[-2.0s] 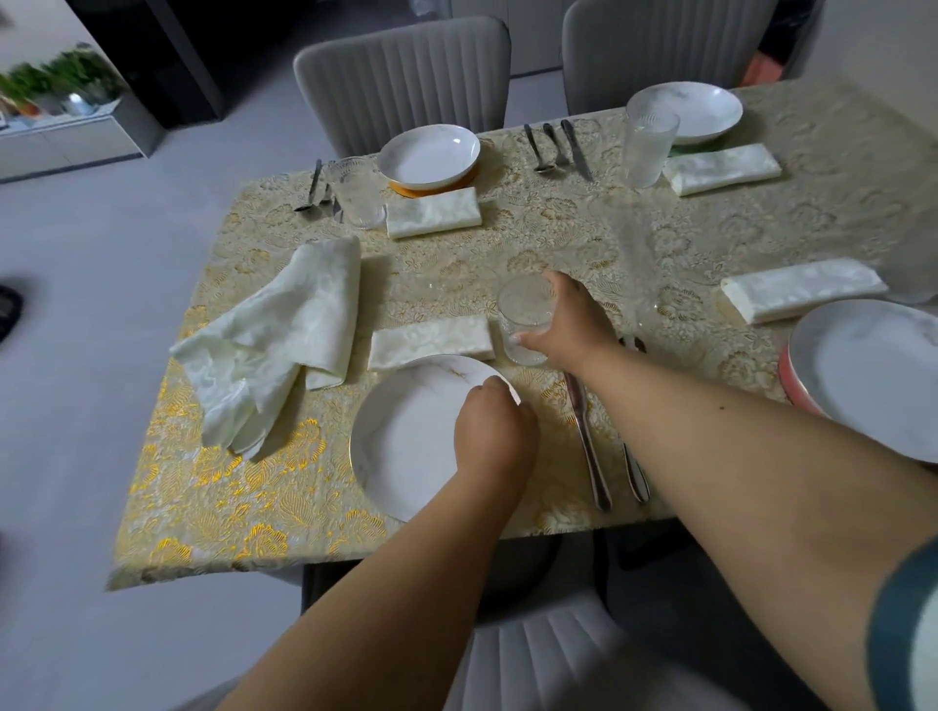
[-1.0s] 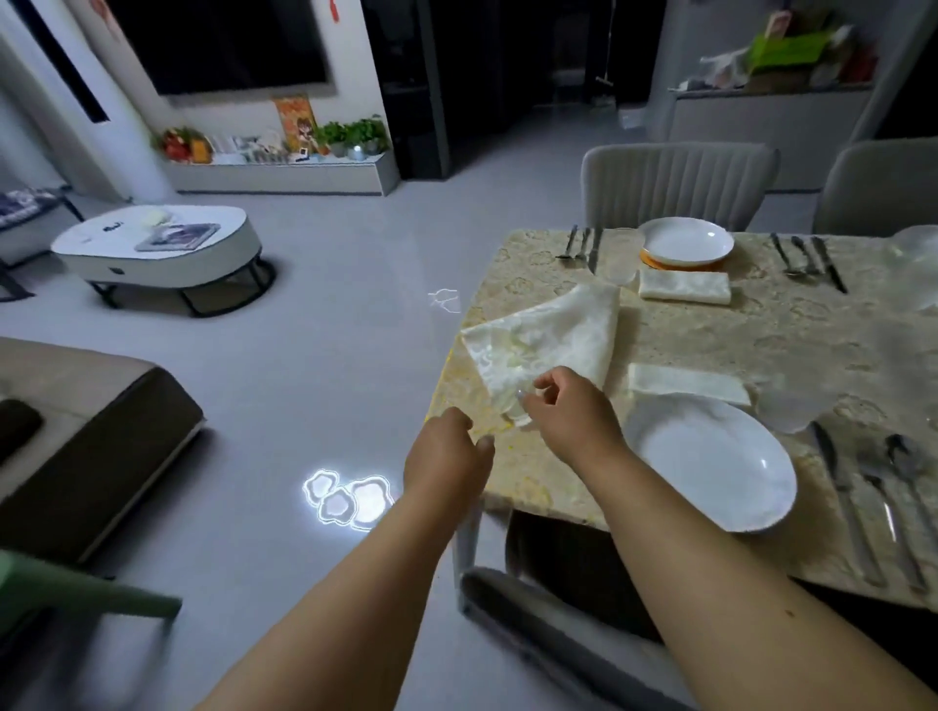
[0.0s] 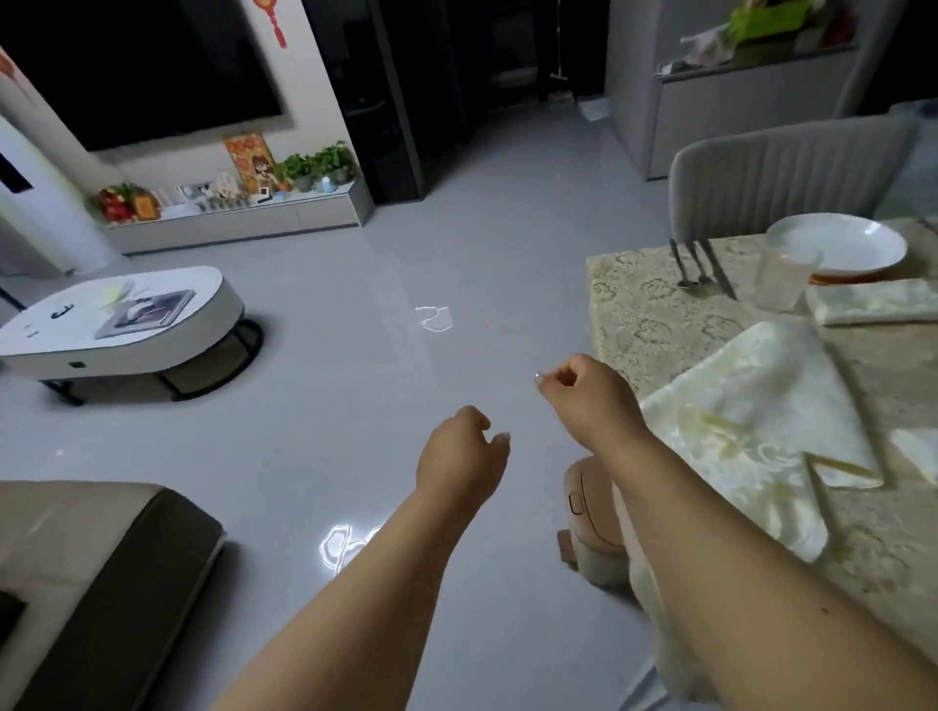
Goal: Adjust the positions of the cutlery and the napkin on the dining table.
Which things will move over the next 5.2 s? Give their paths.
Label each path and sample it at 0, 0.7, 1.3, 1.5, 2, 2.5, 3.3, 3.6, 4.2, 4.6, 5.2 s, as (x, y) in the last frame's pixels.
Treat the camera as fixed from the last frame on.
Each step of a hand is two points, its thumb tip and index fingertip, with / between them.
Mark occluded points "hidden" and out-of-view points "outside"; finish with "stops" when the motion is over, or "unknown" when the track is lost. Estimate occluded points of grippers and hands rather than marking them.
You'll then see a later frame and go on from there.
white plate with orange base: (838, 246) (838, 246) (838, 246) (838, 246) (838, 246) (838, 246) (838, 246) (826, 240) (826, 242) (829, 225) (841, 207)
left hand: (500, 425)/(481, 417) (468, 239)/(464, 241) (572, 166)/(572, 170) (609, 145)/(609, 149) (691, 102)/(694, 105) (798, 105)/(802, 105) (919, 199)/(915, 201) (908, 245)/(909, 260) (891, 262)/(901, 273) (904, 256)/(914, 273) (930, 299)/(934, 309)
right hand: (538, 369)/(550, 385) (510, 210)/(518, 225) (611, 144)/(611, 158) (648, 123)/(649, 138) (725, 97)/(717, 110) (830, 108)/(810, 118) (841, 209)/(817, 219) (790, 254)/(761, 268) (777, 271)/(758, 284) (783, 268)/(743, 280) (786, 256)/(748, 258)

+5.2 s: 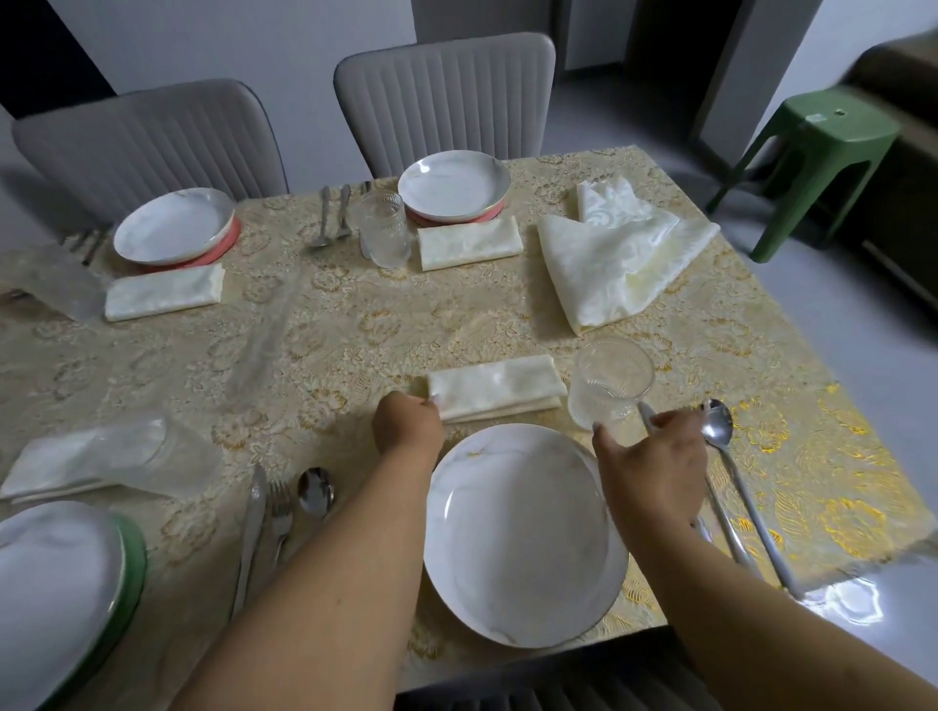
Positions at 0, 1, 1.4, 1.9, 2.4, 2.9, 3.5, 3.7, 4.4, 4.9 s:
clear ribbed glass: (608, 383) (608, 383) (608, 382) (598, 362) stops
steel table knife: (649, 418) (649, 418) hidden hidden hidden (654, 433) (640, 448) (667, 486) (675, 459) (678, 454)
steel fork: (728, 531) (728, 531) (728, 531) (728, 531) (705, 473) (686, 427) (689, 431) (708, 492) (715, 487) (725, 495)
steel spoon: (744, 491) (744, 491) (744, 491) (744, 491) (744, 491) (744, 491) (744, 491) (729, 446) (734, 444) (737, 448)
left hand: (432, 397)/(421, 408) (444, 391)/(428, 407) (444, 391)/(427, 408) (445, 392)/(428, 408) (448, 392)/(426, 406) (441, 387)/(413, 401) (635, 441)/(634, 448) (678, 510)/(671, 503) (677, 492)/(663, 468) (689, 507)/(673, 472)
right hand: (602, 423)/(656, 420) (506, 406)/(517, 391) (579, 397)/(662, 354) (571, 375)/(633, 319) (569, 385)/(640, 320) (676, 467)/(675, 470) (660, 463)/(672, 469) (708, 467)/(727, 481) (734, 493)/(745, 500) (773, 480)/(766, 479)

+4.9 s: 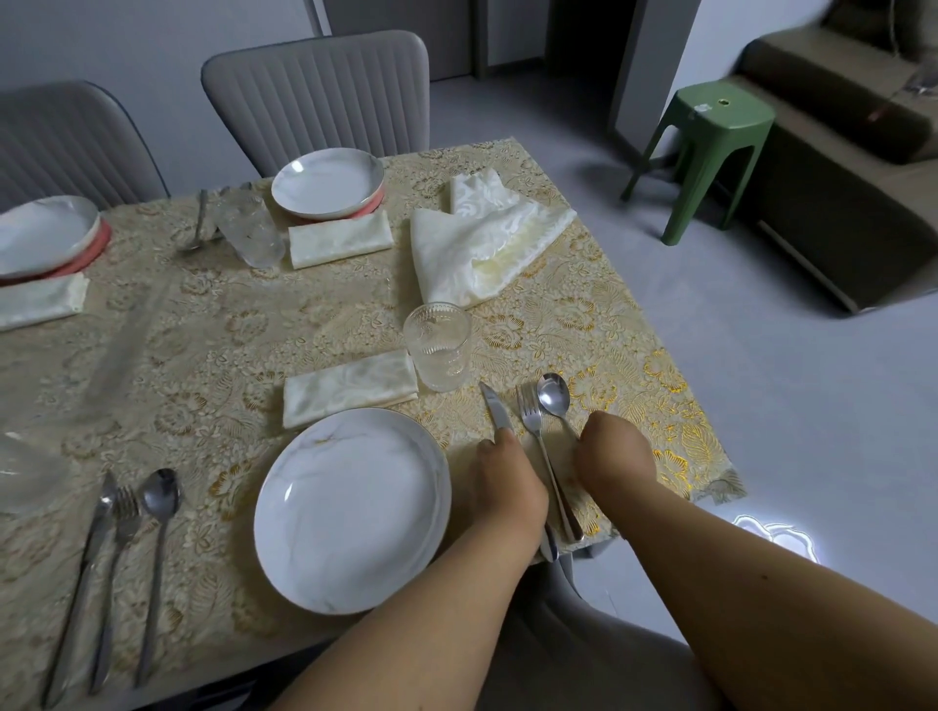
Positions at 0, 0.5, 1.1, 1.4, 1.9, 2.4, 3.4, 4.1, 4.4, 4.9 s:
left hand: (519, 471)/(510, 441) (518, 468)/(510, 435) (428, 437)/(412, 424) (192, 522)/(182, 493) outside outside outside outside outside outside
right hand: (595, 439)/(592, 439) (601, 436)/(596, 437) (429, 373)/(444, 394) (250, 440)/(275, 475) outside outside outside/(2, 592) outside/(14, 601) outside/(15, 612) outside/(3, 617)

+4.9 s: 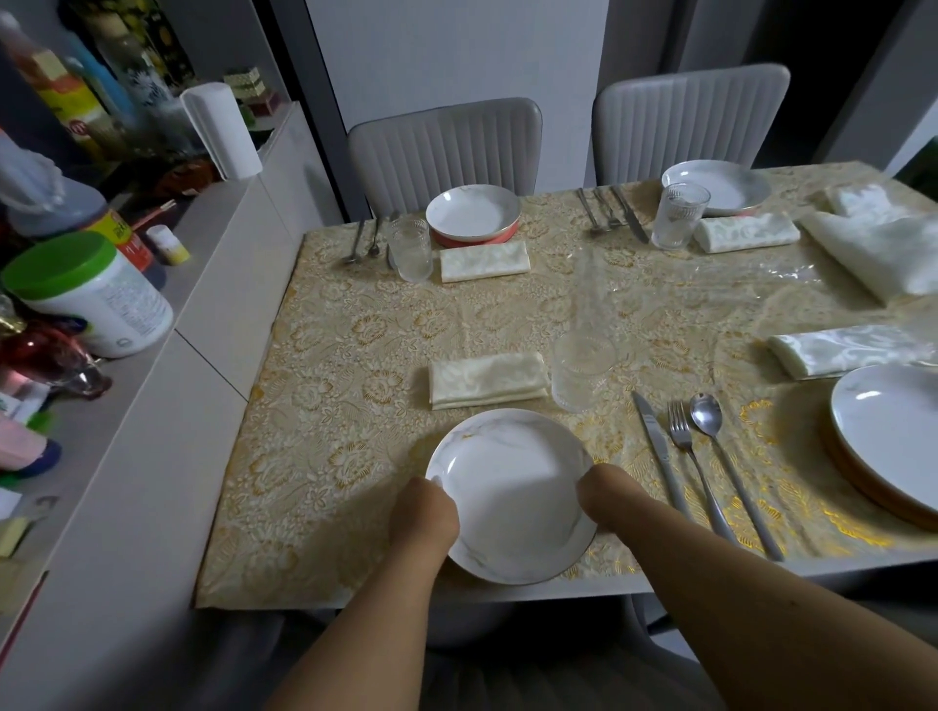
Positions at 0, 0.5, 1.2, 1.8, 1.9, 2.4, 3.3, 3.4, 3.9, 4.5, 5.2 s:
steel table knife: (660, 452) (660, 452) (660, 452) (660, 452) (660, 452) (660, 452) (662, 458) (662, 458) (656, 463) (643, 471) (643, 469)
steel spoon: (731, 469) (731, 469) (731, 469) (731, 469) (731, 469) (731, 469) (714, 436) (713, 432) (717, 430) (717, 432) (710, 438)
left hand: (432, 475)/(426, 491) (423, 454)/(408, 475) (442, 384)/(424, 400) (447, 389)/(432, 404) (447, 390)/(432, 407) (449, 363)/(429, 366) (661, 475)/(655, 472) (661, 476)/(653, 472) (655, 479)/(664, 484) (654, 486)/(644, 484) (657, 486)/(645, 487)
right hand: (593, 487)/(591, 491) (580, 466)/(600, 475) (557, 394)/(603, 359) (561, 383)/(610, 353) (562, 385)/(620, 362) (617, 391)/(654, 384) (696, 461)/(714, 472) (697, 466)/(712, 481) (708, 472)/(706, 482) (728, 454)/(737, 448) (742, 470)/(727, 463)

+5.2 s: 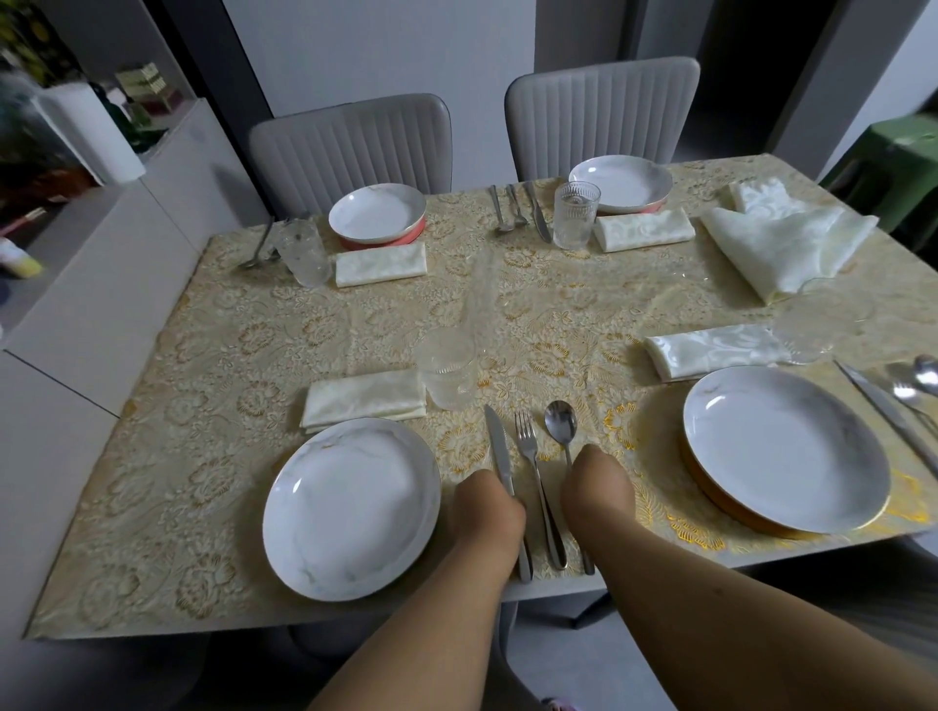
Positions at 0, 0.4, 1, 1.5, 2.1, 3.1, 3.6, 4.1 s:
steel table knife: (506, 476) (505, 476) (504, 477) (516, 455) stops
steel spoon: (566, 444) (565, 441) (561, 441) (633, 407) stops
left hand: (508, 495)/(499, 495) (506, 495)/(499, 494) (499, 495)/(496, 495) (523, 450)/(510, 454) (652, 442)/(643, 444) outside outside outside
right hand: (593, 476)/(583, 469) (593, 470)/(581, 459) (588, 467)/(577, 455) (579, 424)/(597, 431) (777, 436)/(772, 476) outside outside outside

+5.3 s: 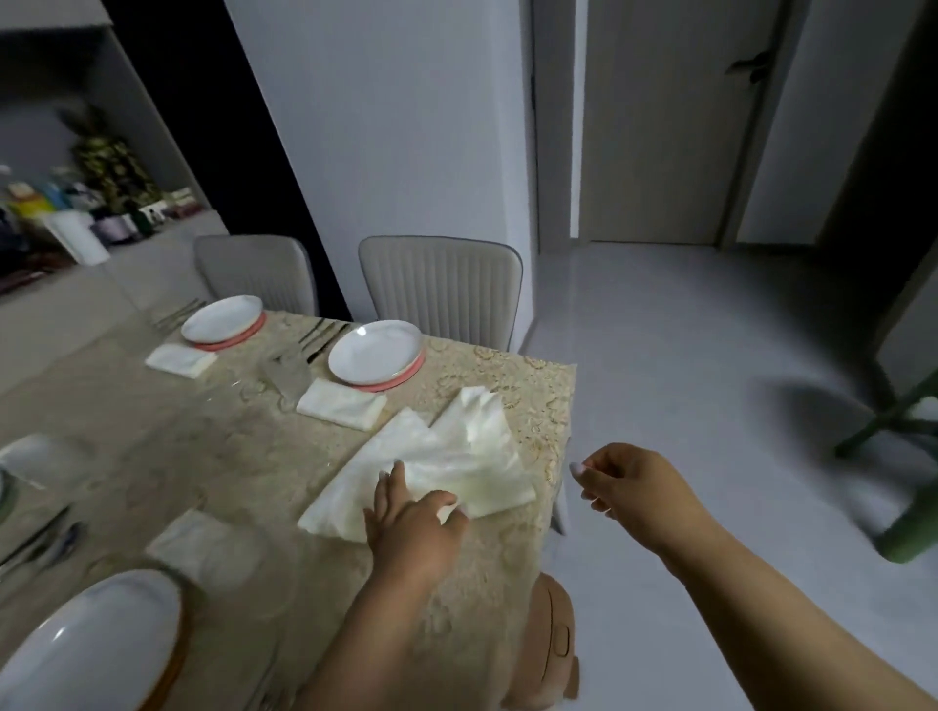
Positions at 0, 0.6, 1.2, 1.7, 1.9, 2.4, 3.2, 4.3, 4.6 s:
large cream cloth napkin: (432, 469) (437, 462) (404, 393) (403, 467) (407, 486) (409, 452) (408, 402) (420, 460) (416, 451)
left hand: (464, 499)/(460, 491) (407, 440)/(415, 434) (392, 371)/(383, 378) (386, 489)/(394, 506) (371, 489)/(339, 521) (363, 460)/(368, 469) (385, 399)/(377, 392) (316, 452)/(301, 470) (322, 459)/(306, 482)
right hand: (571, 461)/(581, 483) (451, 393)/(458, 378) (390, 341)/(386, 351) (459, 459)/(397, 452) (445, 452)/(421, 461) (411, 413)/(408, 414) (394, 383)/(374, 397) (392, 452)/(391, 464) (372, 416)/(363, 424)

